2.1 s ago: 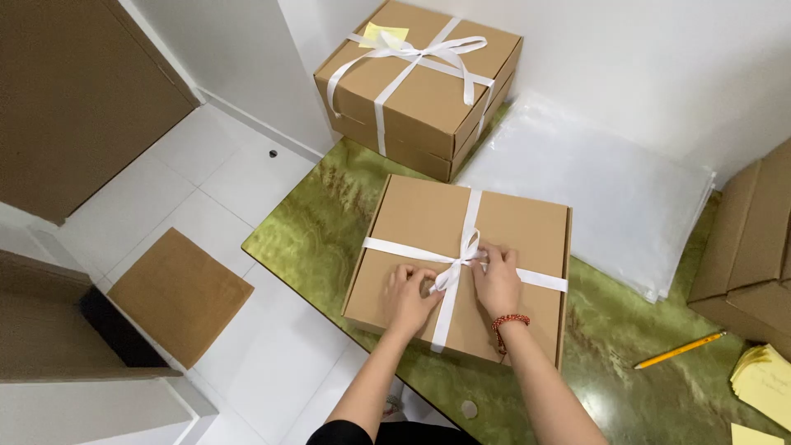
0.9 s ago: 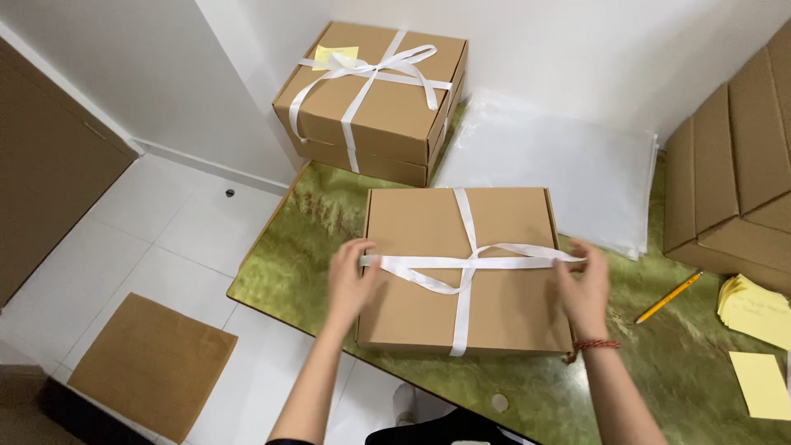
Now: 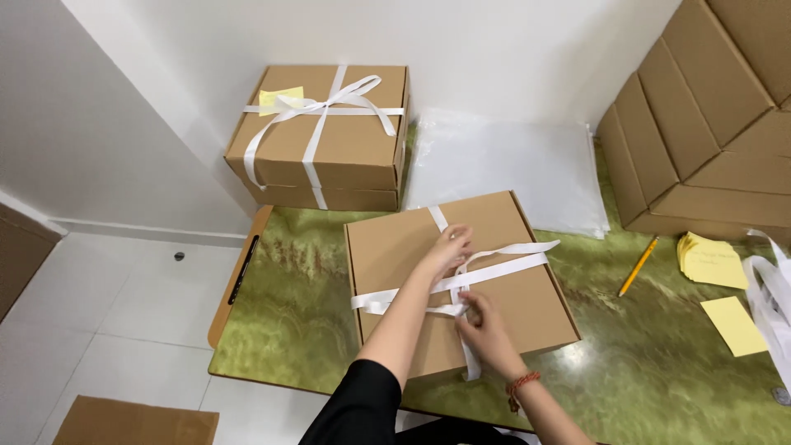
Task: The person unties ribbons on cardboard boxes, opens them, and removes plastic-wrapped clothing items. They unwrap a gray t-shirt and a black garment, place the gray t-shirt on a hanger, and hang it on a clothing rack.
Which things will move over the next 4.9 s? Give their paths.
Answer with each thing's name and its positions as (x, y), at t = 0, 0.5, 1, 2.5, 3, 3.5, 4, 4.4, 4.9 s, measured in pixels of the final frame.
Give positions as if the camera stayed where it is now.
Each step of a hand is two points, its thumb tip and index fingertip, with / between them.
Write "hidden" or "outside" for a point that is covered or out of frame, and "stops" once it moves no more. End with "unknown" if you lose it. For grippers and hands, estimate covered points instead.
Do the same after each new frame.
brown cardboard box: (457, 284) (457, 284) (457, 284) (465, 293) (498, 325) (587, 283) (578, 272) (519, 246) (511, 258)
white ribbon: (457, 282) (459, 282) (481, 275) (435, 237) (299, 243) (374, 240) (381, 265) (307, 327) (347, 412)
left hand: (472, 228)/(470, 228) (446, 263)/(459, 251) (468, 155)/(471, 141) (342, 243)/(335, 230) (164, 242)/(173, 243) (371, 237)/(374, 233) (400, 287)/(397, 286) (336, 358)/(335, 363) (385, 433)/(386, 429)
right hand: (458, 319)/(458, 295) (456, 331)/(475, 309) (507, 315)/(513, 308) (587, 290)/(571, 297) (629, 267)/(605, 277) (729, 314)/(707, 291) (728, 331)/(701, 320) (630, 271)/(606, 258) (568, 322)/(573, 290)

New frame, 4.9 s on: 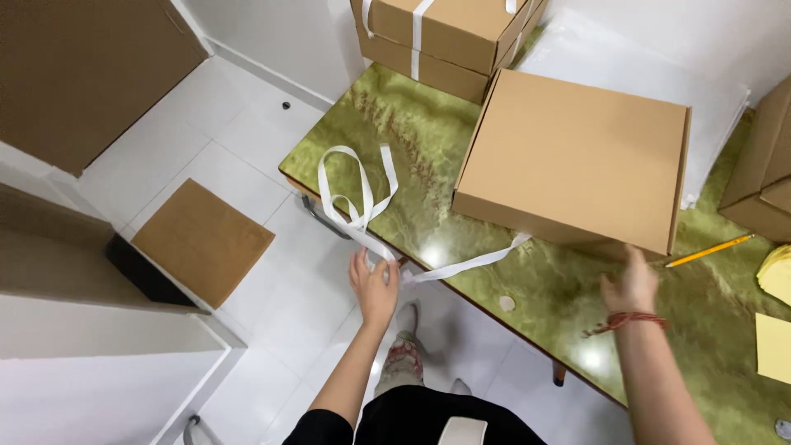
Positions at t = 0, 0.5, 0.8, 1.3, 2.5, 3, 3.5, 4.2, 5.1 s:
brown cardboard box: (575, 163) (595, 170) stops
white ribbon: (371, 235) (415, 279) (425, 285) (425, 332) (370, 332) (420, 293) (433, 267) (514, 281) (727, 378)
left hand: (392, 263)/(394, 265) (421, 268)/(430, 291) (432, 259)/(442, 277) (451, 258)/(456, 286) (378, 255)/(382, 251) (452, 304)/(467, 286) (437, 216)/(458, 191) (414, 269)/(448, 263) (583, 409)/(563, 407)
right hand: (602, 270)/(625, 244) (506, 265)/(510, 259) (436, 327)/(434, 329) (474, 221)/(444, 230) (381, 236)/(390, 238) (437, 192)/(412, 174) (478, 274)/(432, 295) (538, 271)/(497, 255) outside

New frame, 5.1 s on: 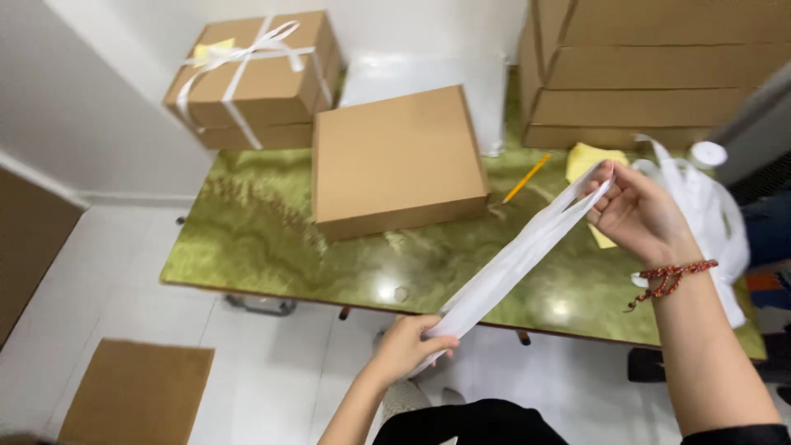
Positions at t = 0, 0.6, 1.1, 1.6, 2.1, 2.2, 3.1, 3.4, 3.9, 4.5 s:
brown cardboard box: (398, 161) (398, 161) (398, 161) (398, 161) (398, 161) (398, 161) (398, 190) (369, 194) (298, 253) (241, 228)
white ribbon: (522, 257) (689, 269) (674, 252) (679, 242) (679, 242) (679, 242) (679, 242) (679, 242) hidden hidden
left hand: (456, 341)/(442, 349) (580, 198)/(593, 199) (639, 189)/(664, 185) (498, 200)/(505, 194) (359, 271)/(355, 259) (365, 273)/(361, 261) (368, 247)/(370, 264) (337, 271)/(344, 283) (273, 319)/(279, 330) (104, 180)/(153, 190)
right hand: (614, 165)/(609, 167) (771, 334)/(753, 354) (677, 335)/(693, 320) (598, 287)/(605, 271) (500, 202)/(510, 198) (502, 186)/(509, 188) (509, 227)/(513, 227) (475, 243)/(479, 241) (409, 253)/(415, 251) (385, 237)/(395, 226)

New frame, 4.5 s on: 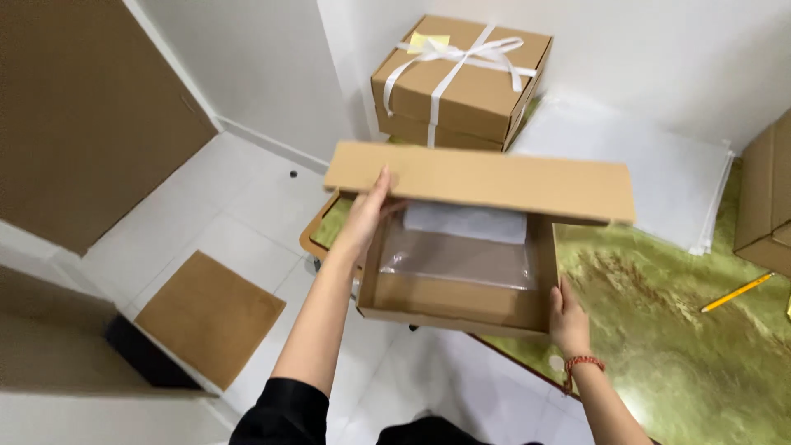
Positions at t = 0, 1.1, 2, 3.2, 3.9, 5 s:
brown cardboard box: (467, 241) (456, 197) stops
clear plastic zip bag: (457, 247) (448, 245) (448, 230) (457, 221) (483, 228) (472, 246)
gray t-shirt: (465, 221) (465, 221) (459, 245) (441, 262) (470, 256) (459, 262)
left hand: (395, 157)/(394, 171) (397, 260)/(385, 254) (375, 172)/(371, 156) (344, 155)/(365, 145) (368, 213)/(366, 217) (355, 209)/(355, 213)
right hand: (554, 289)/(559, 280) (507, 295)/(521, 253) (582, 197)/(572, 186) (689, 186)/(660, 161) (364, 215)/(361, 201) (688, 237)/(702, 241)

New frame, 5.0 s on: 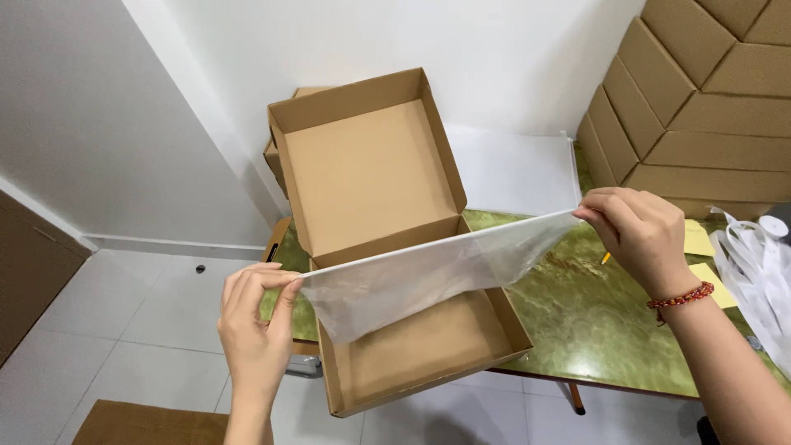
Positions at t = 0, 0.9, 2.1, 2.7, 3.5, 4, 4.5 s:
clear plastic zip bag: (426, 274) (452, 271) (462, 321) (476, 350) (470, 310) (470, 282) (392, 293)
gray t-shirt: (414, 294) (425, 293) (428, 295) (411, 302) (385, 261) (403, 243) (442, 256)
left hand: (295, 280)/(297, 284) (416, 282)/(435, 257) (377, 292)/(421, 245) (332, 314)/(349, 282) (292, 298)/(280, 282) (309, 253)/(301, 239) (241, 288)/(252, 287)
right hand: (577, 208)/(587, 207) (575, 191)/(565, 194) (458, 378)/(483, 372) (434, 278)/(422, 281) (403, 287)/(400, 258) (430, 263)/(424, 284) (461, 252)/(460, 253)

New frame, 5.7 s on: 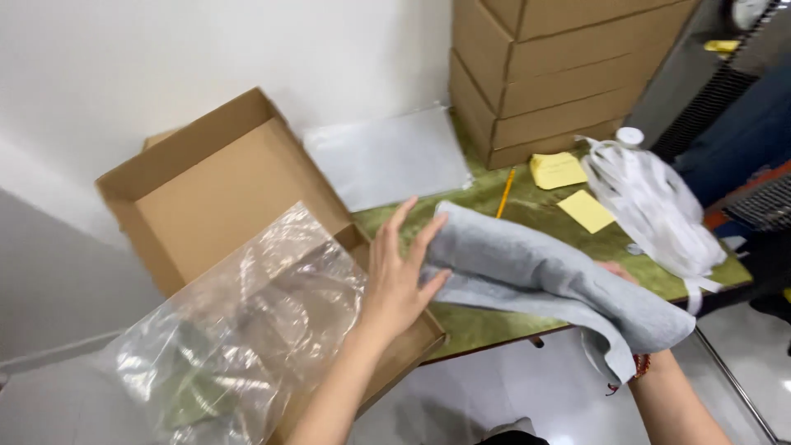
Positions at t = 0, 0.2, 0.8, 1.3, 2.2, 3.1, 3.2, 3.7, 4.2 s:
gray t-shirt: (556, 282) (633, 307) outside outside outside outside outside outside outside
left hand: (445, 271)/(445, 213) (522, 282)/(598, 236) outside outside outside outside outside outside outside
right hand: (633, 290)/(597, 293) (721, 375)/(690, 346) outside outside outside outside outside outside outside

